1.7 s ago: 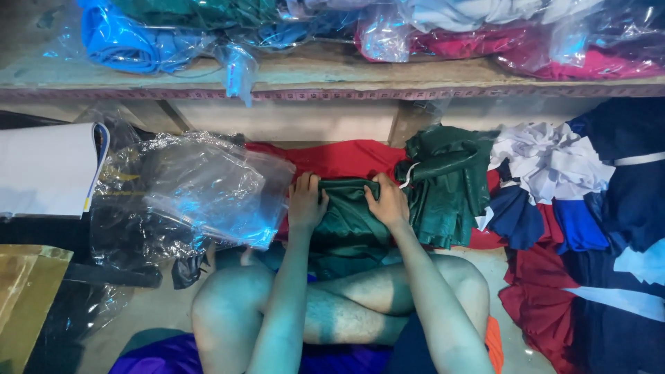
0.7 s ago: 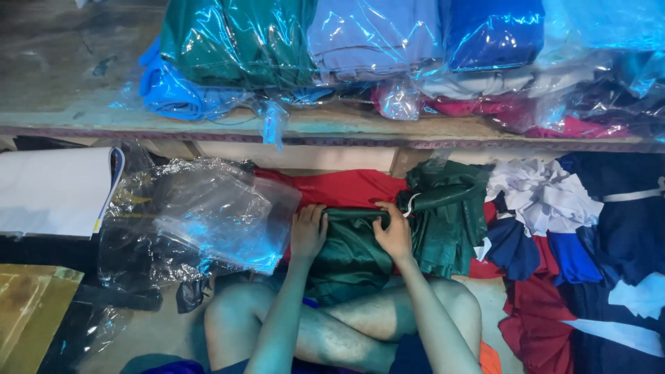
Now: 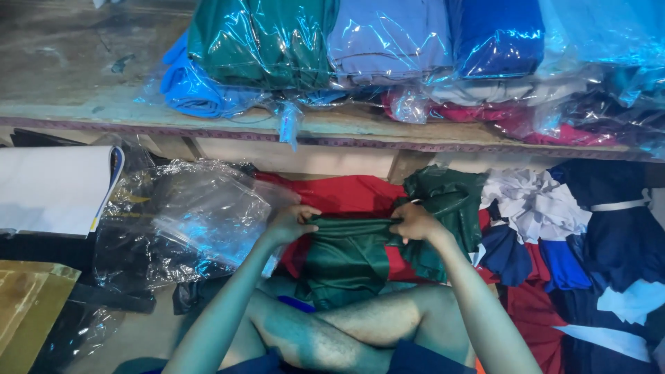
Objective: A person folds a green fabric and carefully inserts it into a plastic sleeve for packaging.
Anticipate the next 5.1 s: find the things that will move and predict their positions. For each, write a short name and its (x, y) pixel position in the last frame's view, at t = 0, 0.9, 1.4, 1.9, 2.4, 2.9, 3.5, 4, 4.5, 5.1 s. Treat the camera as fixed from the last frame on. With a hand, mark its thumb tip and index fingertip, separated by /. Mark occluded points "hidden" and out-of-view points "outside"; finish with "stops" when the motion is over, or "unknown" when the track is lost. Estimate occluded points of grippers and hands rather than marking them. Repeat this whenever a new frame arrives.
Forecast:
left hand: (317, 229)/(318, 213) (309, 255)/(312, 250) (342, 244)/(336, 222) (342, 245)/(337, 214) (328, 236)/(333, 220) (327, 239)/(332, 220) (331, 228)/(333, 210) (313, 220)/(316, 218) (313, 210)/(316, 209) (310, 227)/(311, 225)
right hand: (392, 228)/(392, 224) (395, 256)/(391, 245) (354, 251)/(358, 217) (350, 246)/(358, 216) (364, 235)/(368, 209) (363, 235)/(369, 213) (373, 220)/(375, 204) (375, 218)/(376, 216) (382, 213)/(381, 210) (382, 234)/(380, 230)

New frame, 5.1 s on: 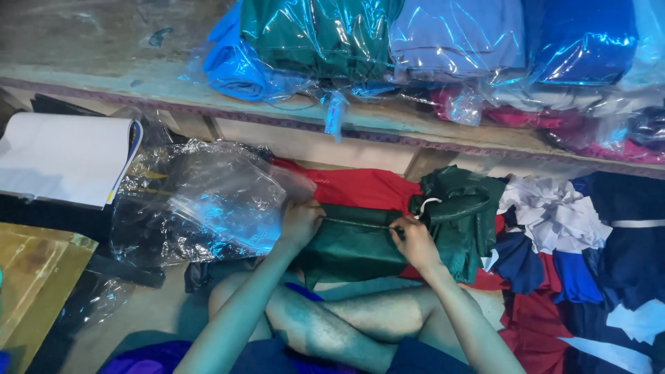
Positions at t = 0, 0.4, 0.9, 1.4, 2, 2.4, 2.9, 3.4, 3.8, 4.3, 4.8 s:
dark green fabric piece: (353, 244) (356, 243) (357, 240) (356, 236) (361, 236) (360, 237) (366, 237) (362, 234) (352, 239) stops
left hand: (321, 217)/(322, 216) (326, 229)/(321, 223) (327, 209)/(327, 206) (323, 207)/(324, 204) (312, 257)/(297, 255) (315, 256)/(302, 256) (329, 262)/(328, 263) (327, 249)/(323, 230) (329, 251)/(318, 231) (326, 244)/(317, 223) (327, 247)/(321, 226)
right hand: (395, 231)/(393, 227) (391, 239)/(391, 236) (393, 214)/(392, 209) (399, 214)/(399, 208) (323, 240)/(318, 238) (301, 247)/(302, 245) (333, 243)/(327, 238) (339, 255)/(333, 251) (353, 221)/(347, 213) (329, 212)/(331, 204) (333, 213)/(332, 211)

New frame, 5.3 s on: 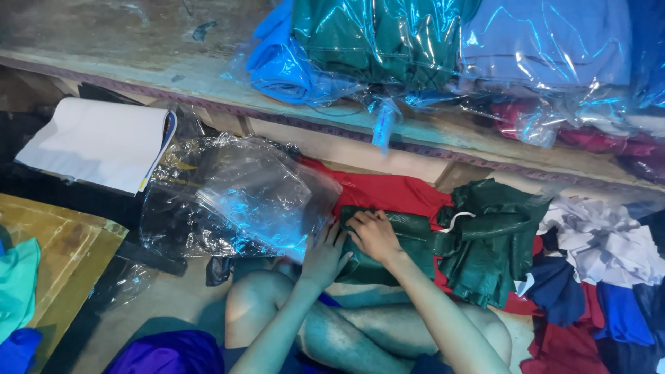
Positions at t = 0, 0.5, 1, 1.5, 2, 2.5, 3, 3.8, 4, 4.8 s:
left hand: (350, 250)/(343, 232) (345, 226)/(343, 218) (345, 212)/(343, 202) (340, 233)/(342, 228) (345, 232)/(345, 219) (341, 211)/(344, 204) (344, 243)/(342, 233) (341, 212)/(343, 205) (340, 224)/(344, 211) (336, 254)/(330, 246)
right hand: (349, 232)/(351, 224) (385, 218)/(380, 205) (405, 220)/(403, 213) (408, 249)/(405, 241) (410, 240)/(407, 226) (413, 222)/(413, 214) (408, 255)/(411, 244) (416, 222)/(416, 214) (417, 233)/(416, 225) (349, 239)/(349, 234)

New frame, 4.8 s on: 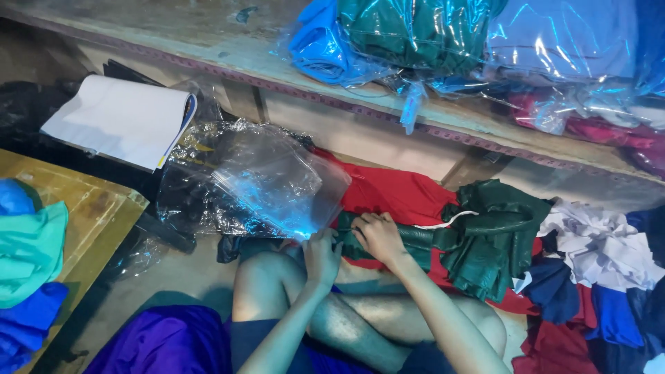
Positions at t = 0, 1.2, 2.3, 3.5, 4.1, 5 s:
dark green fabric piece: (390, 241) (379, 240) (381, 238) (378, 237) (379, 231) (385, 228)
left hand: (342, 246)/(337, 238) (353, 223)/(352, 211) (346, 223)/(349, 214) (343, 233)/(344, 219) (338, 235)/(346, 221) (343, 222)/(347, 214)
right hand: (356, 232)/(356, 227) (400, 230)/(402, 217) (413, 221)/(417, 202) (408, 239)/(409, 227) (413, 248)/(413, 236) (427, 228)/(427, 220)

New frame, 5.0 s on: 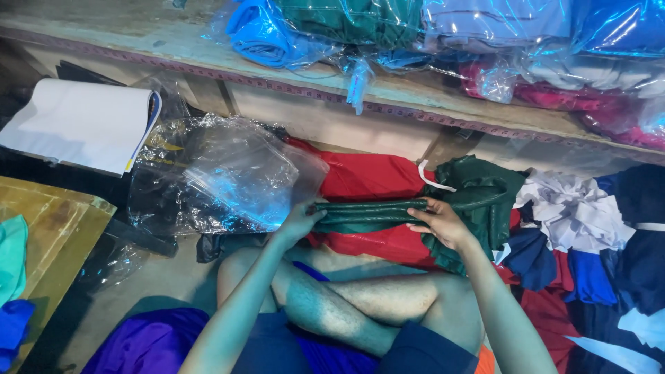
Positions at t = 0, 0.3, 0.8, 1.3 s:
dark green fabric piece: (368, 215) (367, 212) (365, 201) (349, 207)
left hand: (325, 212)/(329, 204) (324, 210)/(326, 204) (339, 223)/(325, 216) (343, 245)/(329, 236)
right hand: (410, 212)/(409, 204) (409, 211)/(409, 203) (398, 172)/(397, 166) (355, 168)/(354, 158)

